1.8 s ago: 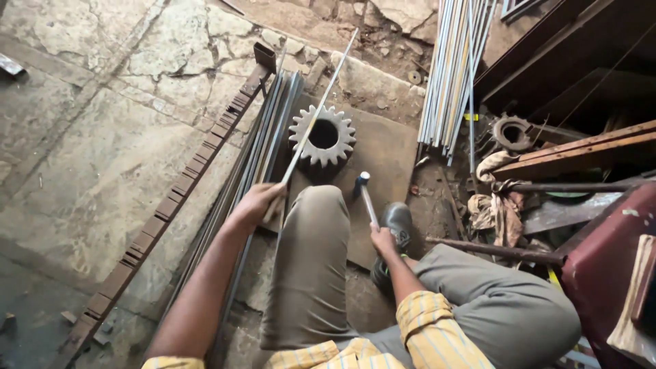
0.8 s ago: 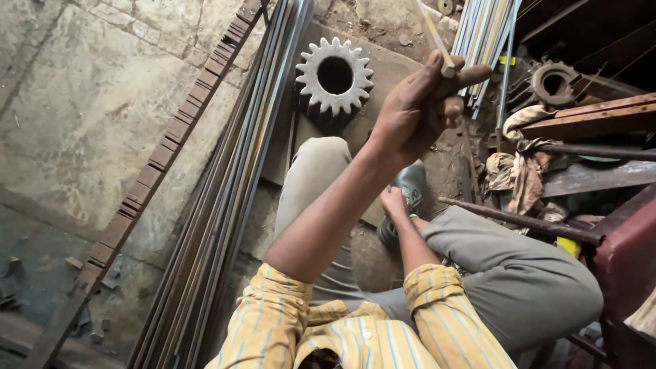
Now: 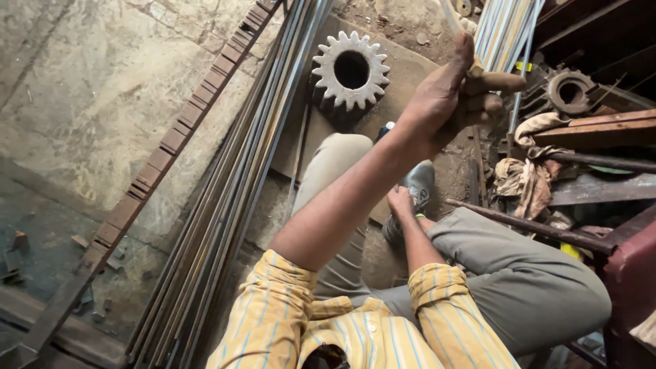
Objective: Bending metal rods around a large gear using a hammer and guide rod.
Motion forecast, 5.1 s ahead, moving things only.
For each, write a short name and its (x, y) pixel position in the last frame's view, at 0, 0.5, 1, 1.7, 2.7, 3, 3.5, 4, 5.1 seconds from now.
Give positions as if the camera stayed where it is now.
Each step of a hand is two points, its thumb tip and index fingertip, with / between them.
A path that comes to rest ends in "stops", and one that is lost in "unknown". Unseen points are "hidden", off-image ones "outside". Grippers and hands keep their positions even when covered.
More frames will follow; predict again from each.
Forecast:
long thin square metal rod: (452, 23) (339, 76) (327, 93) (294, 98) (303, 98) (299, 112) (294, 126) (338, 117) (316, 107)
blue-headed hammer: (387, 133) (394, 154) (452, 53) (366, 109) (374, 99) (431, 32) (374, 66) (377, 110) (386, 115)
left hand: (458, 41)/(500, 71) (306, 136)/(306, 149) (281, 165)/(278, 168) (280, 149)/(273, 157) (264, 182)/(259, 185) (237, 229)/(233, 231) (224, 256)/(223, 254) (333, 173)/(341, 179) (302, 157)/(296, 180)
right hand: (391, 184)/(395, 193) (395, 175)/(390, 191) (418, 104)/(401, 114) (372, 139)/(369, 162) (383, 127)/(375, 151) (413, 88)/(395, 105) (371, 101)/(370, 124) (380, 137)/(380, 160) (385, 148)/(387, 163)

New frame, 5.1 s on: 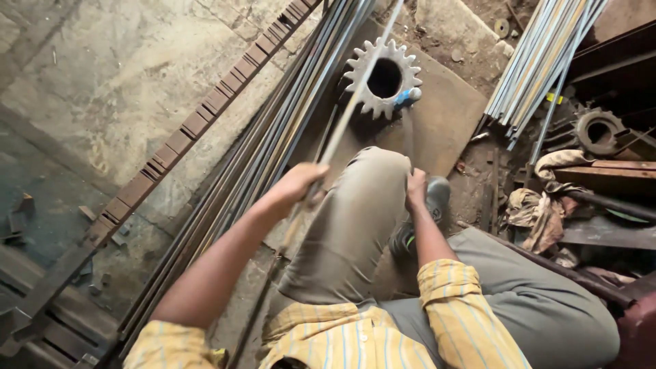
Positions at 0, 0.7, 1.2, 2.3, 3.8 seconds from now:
long thin square metal rod: (344, 118) (320, 144) (317, 150) (353, 103) (493, 44)
blue-headed hammer: (408, 128) (480, 52) (437, 53) (400, 124) (400, 118)
left hand: (325, 166)/(317, 188) (244, 289)/(236, 295) (230, 307)/(222, 314) (318, 174)/(325, 183) (490, 82)/(521, 112)
right hand: (404, 161)/(404, 176) (447, 109)/(425, 122) (431, 101)/(413, 123) (404, 154)/(405, 170) (399, 174)/(399, 187)

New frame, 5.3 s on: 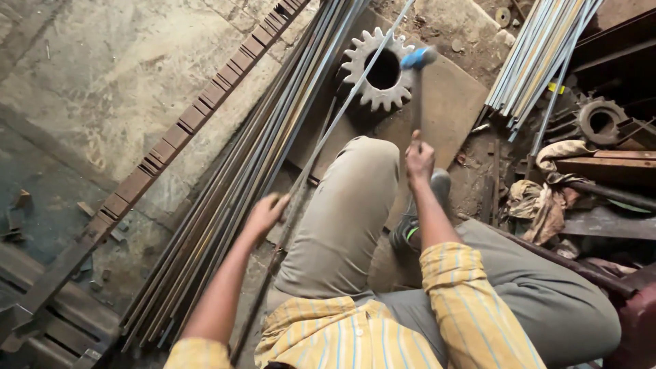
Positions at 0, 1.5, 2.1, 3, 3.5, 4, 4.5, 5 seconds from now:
long thin square metal rod: (340, 113) (325, 120) (285, 132) (257, 142) (347, 151) (254, 119) (263, 152) (256, 161)
blue-headed hammer: (417, 94) (391, 155) (406, 87) (399, 102) (394, 73) (399, 105) (447, 47) (408, 64)
left hand: (290, 197)/(286, 204) (363, 72)/(353, 65) (253, 164)/(255, 164) (237, 159)/(238, 159) (371, 89)/(358, 78) (268, 109)/(266, 111) (220, 203)/(218, 196) (213, 214)/(212, 206)
right hand: (416, 132)/(409, 153) (399, 144)/(392, 166) (408, 127)/(396, 147) (403, 130)/(400, 154) (407, 146)/(405, 156) (403, 137)/(397, 159) (431, 97)/(415, 112) (399, 105)/(400, 126)

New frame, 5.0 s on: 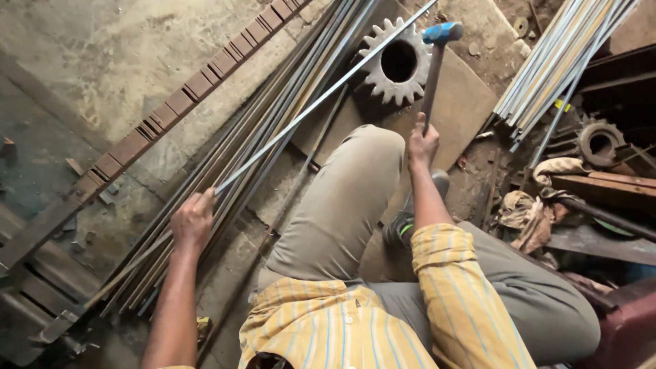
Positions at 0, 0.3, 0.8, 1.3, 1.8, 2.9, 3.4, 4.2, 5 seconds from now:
long thin square metal rod: (264, 150) (258, 127) (371, 166) (269, 145) (265, 160) (368, 171) (271, 133) (292, 150) (301, 139)
blue-headed hammer: (433, 74) (417, 110) (419, 112) (422, 114) (509, 45) (412, 94) (420, 111) (412, 70) (512, 58)
left hand: (213, 198)/(213, 190) (256, 137)/(246, 141) (408, 109)/(392, 91) (253, 160)/(253, 158) (199, 225)/(201, 221) (372, 133)/(361, 108) (261, 144)/(258, 137) (205, 244)/(201, 247) (208, 243)/(202, 244)
right hand: (417, 114)/(413, 135) (417, 143)/(415, 160) (404, 161)/(412, 155) (418, 144)/(409, 162) (465, 93)/(444, 98) (355, 126)/(358, 139) (424, 141)/(410, 160) (408, 109)/(410, 130) (471, 107)/(444, 113)

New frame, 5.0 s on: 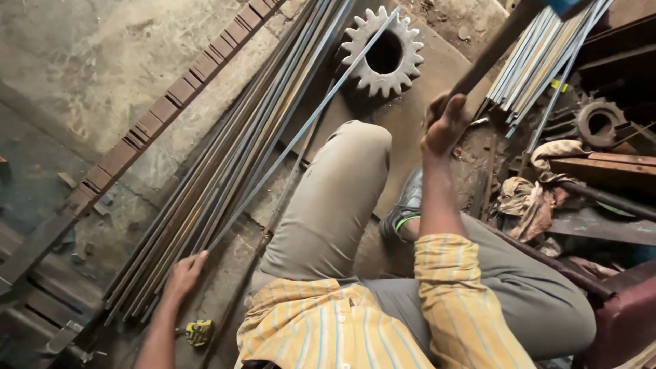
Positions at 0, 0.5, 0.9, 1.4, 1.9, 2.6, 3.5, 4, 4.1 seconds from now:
long thin square metal rod: (293, 141) (282, 152) (278, 151) (302, 127) outside (339, 9) (353, 93) (336, 110) (333, 114)
blue-headed hammer: (499, 46) (457, 21) (403, 31) (419, 114) (414, 144) (412, 148) (454, 110) outside outside
left hand: (205, 253)/(201, 254) (193, 268)/(194, 269) (190, 269)/(184, 275) (226, 237)/(218, 242) (235, 129)/(244, 142) (213, 115)/(258, 130) (287, 151)/(280, 149) (265, 189)/(258, 198) (259, 197)/(250, 206)
right hand: (460, 100)/(433, 108) (449, 58)/(428, 81) (411, 66)/(406, 90) (402, 149)/(408, 151) (397, 172)/(401, 177) (395, 177)/(401, 183) (427, 133)/(427, 146) outside (594, 11)/(551, 11)

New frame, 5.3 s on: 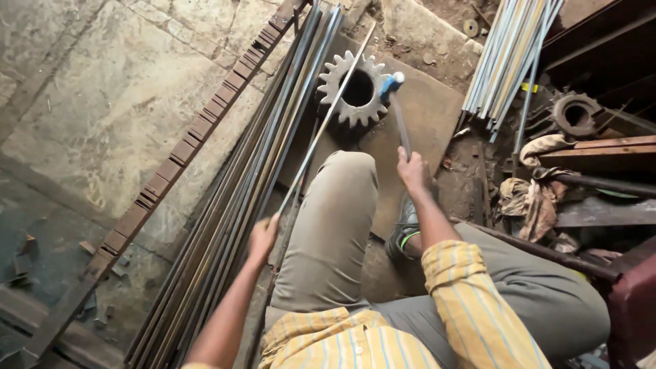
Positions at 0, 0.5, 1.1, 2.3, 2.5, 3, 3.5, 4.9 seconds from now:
long thin square metal rod: (324, 125) (335, 97) (334, 113) (451, 67) (450, 69) (389, 79) (321, 91) (310, 145)
blue-headed hammer: (399, 116) (396, 123) (394, 124) (391, 108) (392, 108) (389, 118) (386, 129) (385, 97)
left hand: (279, 217)/(276, 227) (294, 185)/(296, 188) (320, 155)/(326, 164) (451, 85)/(478, 68) (449, 90)/(478, 70) (391, 89)/(411, 90) (310, 99)/(335, 103) (265, 238)/(270, 240)
right hand: (400, 147)/(408, 158) (396, 155)/(407, 164) (394, 157)/(404, 166) (394, 167)/(406, 159) (397, 167)/(406, 163) (389, 160)/(400, 168) (385, 159)/(396, 167) (380, 134)/(381, 154)

